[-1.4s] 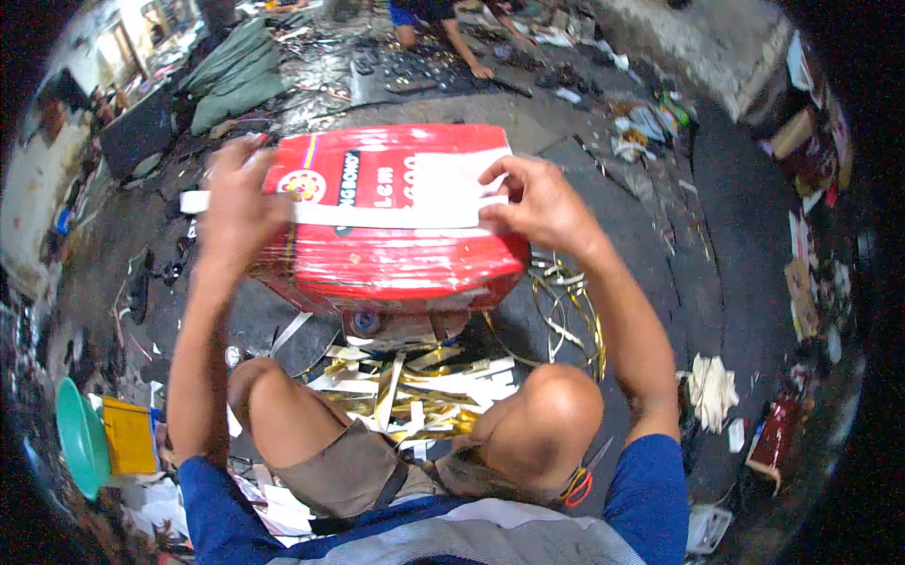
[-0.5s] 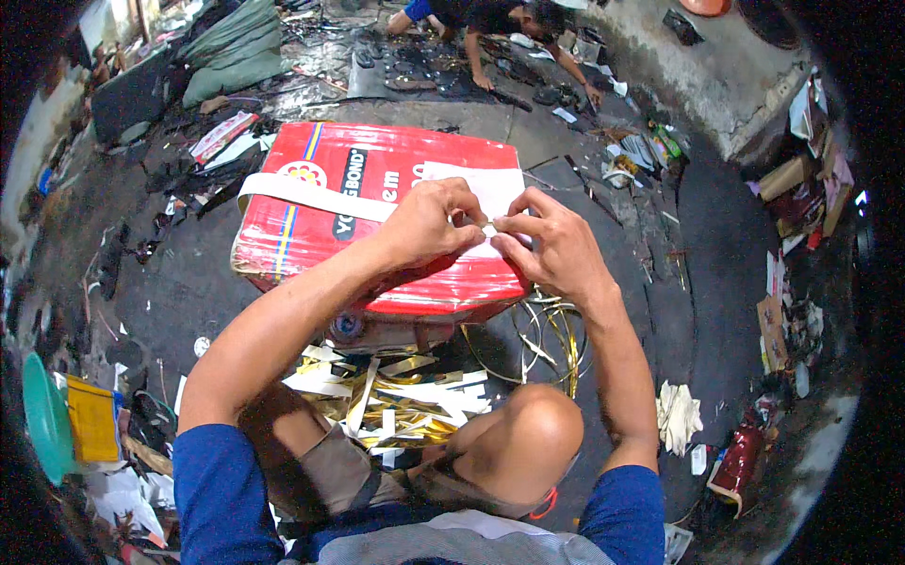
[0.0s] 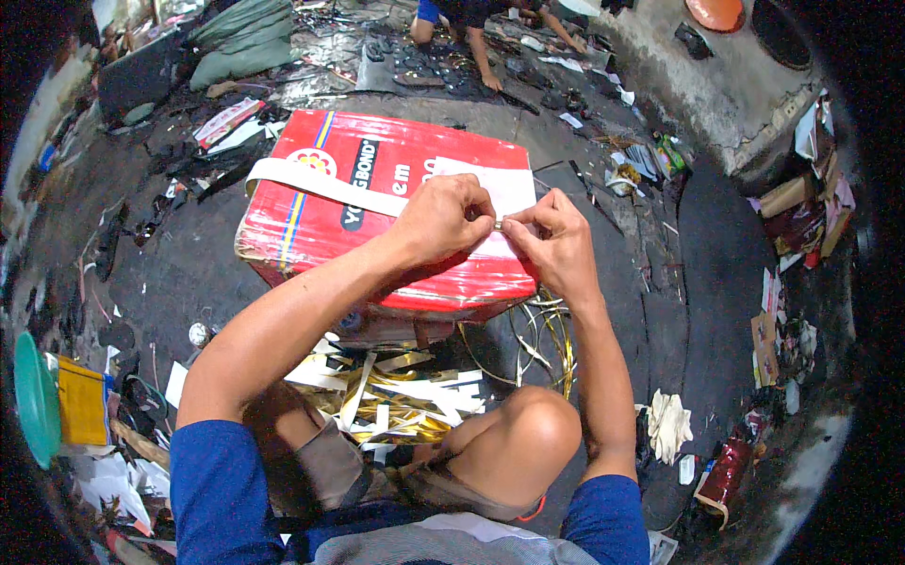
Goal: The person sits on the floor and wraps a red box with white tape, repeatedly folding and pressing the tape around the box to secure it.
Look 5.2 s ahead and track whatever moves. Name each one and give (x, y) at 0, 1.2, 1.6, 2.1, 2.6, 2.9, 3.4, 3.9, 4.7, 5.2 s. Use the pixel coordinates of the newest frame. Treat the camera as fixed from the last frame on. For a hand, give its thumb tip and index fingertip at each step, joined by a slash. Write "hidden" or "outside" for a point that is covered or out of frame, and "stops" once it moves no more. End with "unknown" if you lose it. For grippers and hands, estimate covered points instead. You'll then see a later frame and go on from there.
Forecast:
white and gold strip: (353, 195) (383, 202) (388, 205) (396, 215) (513, 227) (499, 269) (494, 283) (529, 295) (435, 354) (455, 361)
left hand: (489, 221)/(485, 219) (524, 224)/(517, 223) (525, 225)/(518, 224) (520, 223)/(514, 223) (518, 219)/(510, 222) (521, 230)/(516, 230) (486, 233)/(515, 229) (503, 253)/(529, 227) (517, 410)/(535, 402) (402, 405)/(405, 384)
right hand: (510, 229)/(516, 222) (563, 212)/(533, 230) (535, 193)/(528, 210) (496, 252)/(494, 265) (479, 289)/(470, 298) (475, 342)/(476, 344) (478, 335)/(477, 340) (551, 340)/(555, 346) (427, 362)/(434, 343) (486, 360)/(484, 359)

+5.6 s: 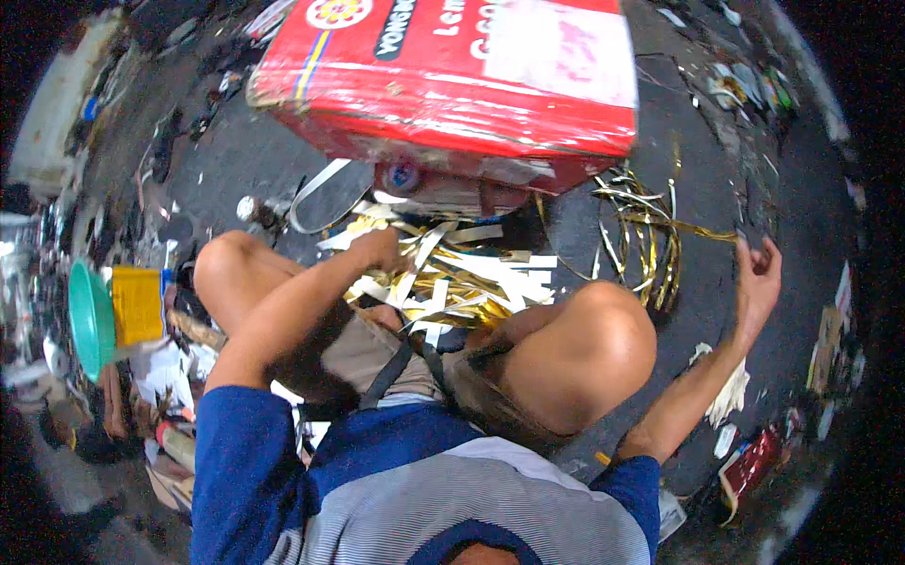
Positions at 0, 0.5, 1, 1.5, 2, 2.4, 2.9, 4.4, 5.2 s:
white and gold strip: (700, 232) (769, 325) hidden hidden hidden hidden hidden hidden hidden
white and gold strip: (413, 264) (477, 275) (424, 127) (369, 45) (411, 51) (408, 47) (411, 49) (422, 56) (455, 69)
left hand: (404, 270)/(388, 249) (490, 266)/(502, 258) (257, 147)/(250, 128) (527, 47)/outside (578, 85)/(573, 73) (575, 84)/(575, 74) (572, 68)/(563, 66) (610, 78)/(601, 77) (618, 82)/(614, 82)
right hand: (747, 242)/(755, 239) (579, 316)/(596, 238) (593, 151)/(600, 138) (578, 68)/(580, 54) (602, 90)/(607, 77) (604, 90)/(606, 74) (600, 74)/(602, 72) (626, 40)/(626, 66) (576, 144)/(571, 151)

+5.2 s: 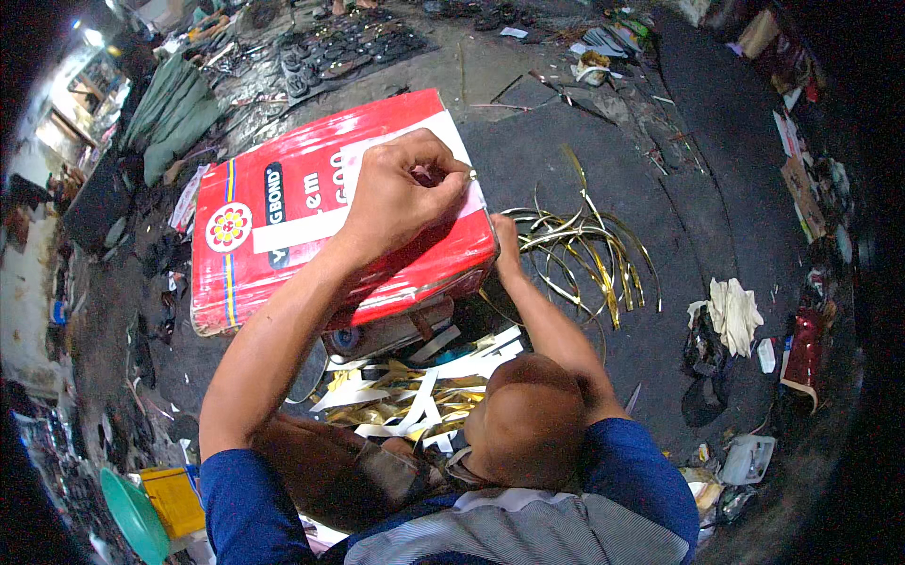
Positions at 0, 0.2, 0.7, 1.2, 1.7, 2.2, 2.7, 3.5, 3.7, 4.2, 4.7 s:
white and gold strip: (339, 222) (459, 177) (461, 222) (467, 236) (555, 258) hidden hidden hidden hidden hidden hidden
white and gold strip: hidden hidden hidden hidden hidden hidden (467, 379) (336, 338) (539, 303) (336, 322) (305, 225)
left hand: (459, 173)/(457, 174) (451, 176)/(447, 176) (440, 182)/(438, 179) (412, 204)/(439, 186) (466, 215)/(484, 160) (477, 255)/(481, 149) (481, 399)/(475, 333) (277, 421)/(281, 401) (343, 446)/(350, 431) (336, 376)/(344, 343) (288, 205)/(263, 136)
right hand: (477, 219)/(477, 226) (475, 236)/(472, 245) (485, 282)/(488, 281) (492, 281)/(496, 285) (558, 275)/(567, 275) (522, 300)/(535, 290) (466, 377)/(459, 370) (439, 255)/(455, 238) (810, 125)/(760, 102) (427, 215)/(431, 193) (426, 188)/(427, 145)

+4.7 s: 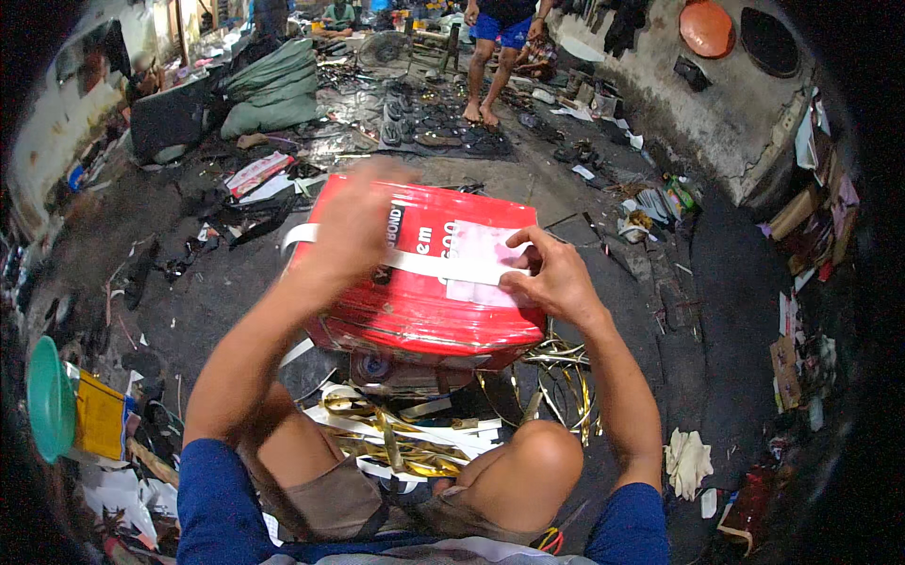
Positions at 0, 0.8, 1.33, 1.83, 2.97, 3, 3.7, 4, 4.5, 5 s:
white and gold strip: (403, 261) (455, 254) (464, 273) (418, 251) (432, 266) (433, 267) (439, 272) (532, 278) (517, 324) (515, 329)
left hand: (395, 239)/(408, 177) (500, 282)/(495, 273) (482, 268)/(480, 266) (502, 270)/(500, 267) (528, 274)/(520, 275) (529, 275)/(521, 276) (523, 268)/(518, 270) (525, 271)/(519, 270) (518, 278)/(522, 277) (494, 283)/(517, 275)
right hand: (504, 279)/(515, 249) (515, 286)/(519, 275) (501, 268)/(507, 267) (527, 263)/(532, 269) (534, 245)/(528, 259) (533, 249)/(525, 262) (500, 318)/(492, 329) (488, 337)/(479, 344) (479, 375)/(481, 382) (492, 378)/(495, 384)

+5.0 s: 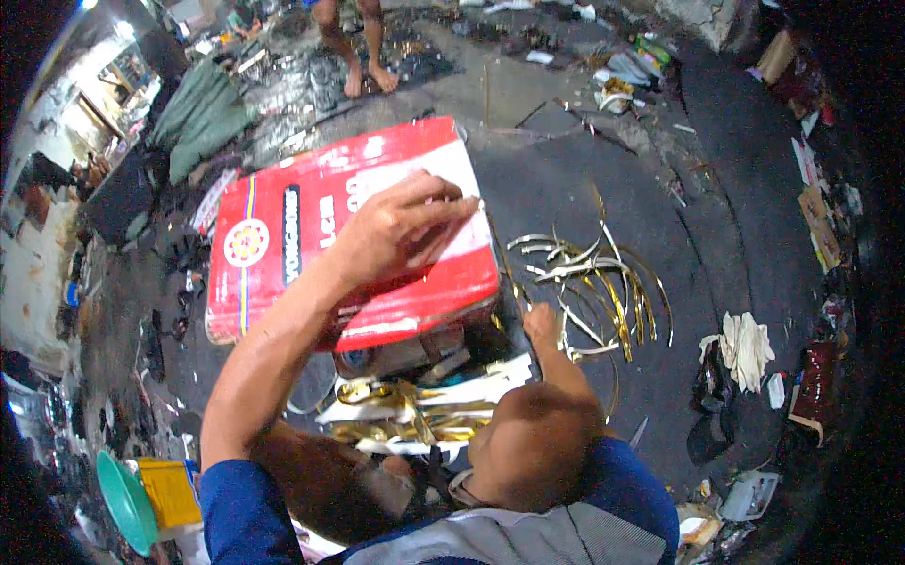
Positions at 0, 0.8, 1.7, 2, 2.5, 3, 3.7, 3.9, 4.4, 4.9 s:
white and gold strip: (508, 268) (526, 362) hidden hidden hidden hidden hidden hidden hidden hidden
white and gold strip: hidden hidden (443, 403) (410, 314) (418, 307) (346, 239) (315, 242) (312, 234) (318, 235) (333, 245)
left hand: (452, 225)/(475, 206) (504, 242)/(519, 180) (392, 431)/(395, 431) (310, 411)/(315, 403) (313, 424)/(320, 405) (352, 206)/(328, 151) (461, 226)/(452, 212) (470, 220)/(464, 203) (456, 206)/(449, 204) (480, 206)/(475, 203)
right hand: (528, 308)/(534, 314) (484, 390)/(480, 374) (537, 355)/(546, 334) (561, 167)/(559, 154) (603, 41)/(582, 18) (455, 211)/(459, 181) (479, 224)/(471, 205) (493, 223)/(481, 196) (489, 202)/(493, 192) (501, 183)/(517, 205)

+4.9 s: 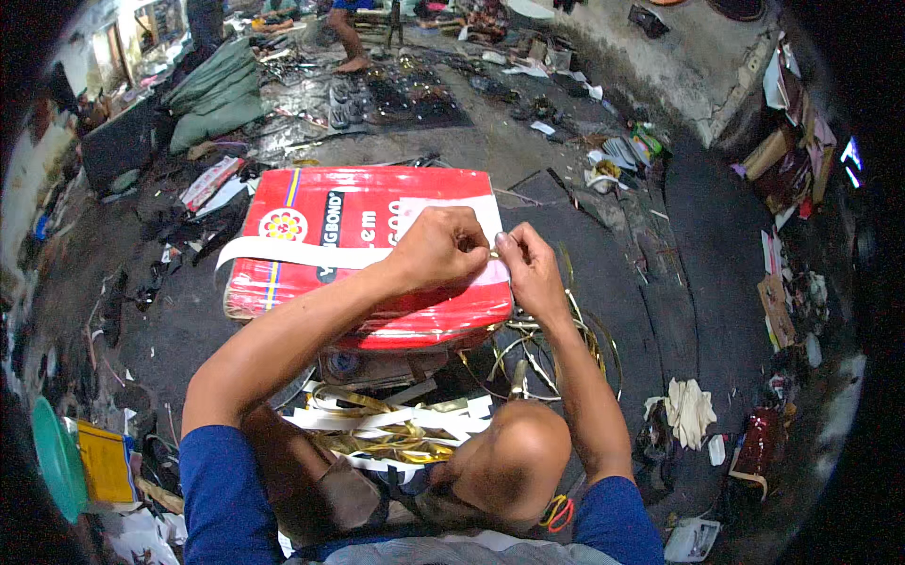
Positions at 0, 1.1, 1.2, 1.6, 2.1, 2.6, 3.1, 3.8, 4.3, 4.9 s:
white and gold strip: (346, 257) (349, 261) (352, 264) (363, 262) (484, 288) (489, 322) (507, 353) hidden hidden hidden
left hand: (483, 250)/(478, 247) (488, 251)/(483, 250) (488, 250)/(482, 250) (491, 250)/(485, 248) (492, 253)/(487, 252) (490, 267)/(510, 257) (493, 270)/(516, 260) (507, 289)/(523, 249) (489, 363)/(517, 339) (488, 393)/(497, 367)
right hand: (501, 235)/(508, 255) (504, 218)/(497, 236) (497, 234)/(488, 250) (480, 300)/(472, 307) (472, 354)/(475, 353) (484, 362)/(486, 365) (500, 380)/(510, 379) (517, 379)/(521, 380) (481, 465)/(488, 447) (484, 396)/(486, 389)

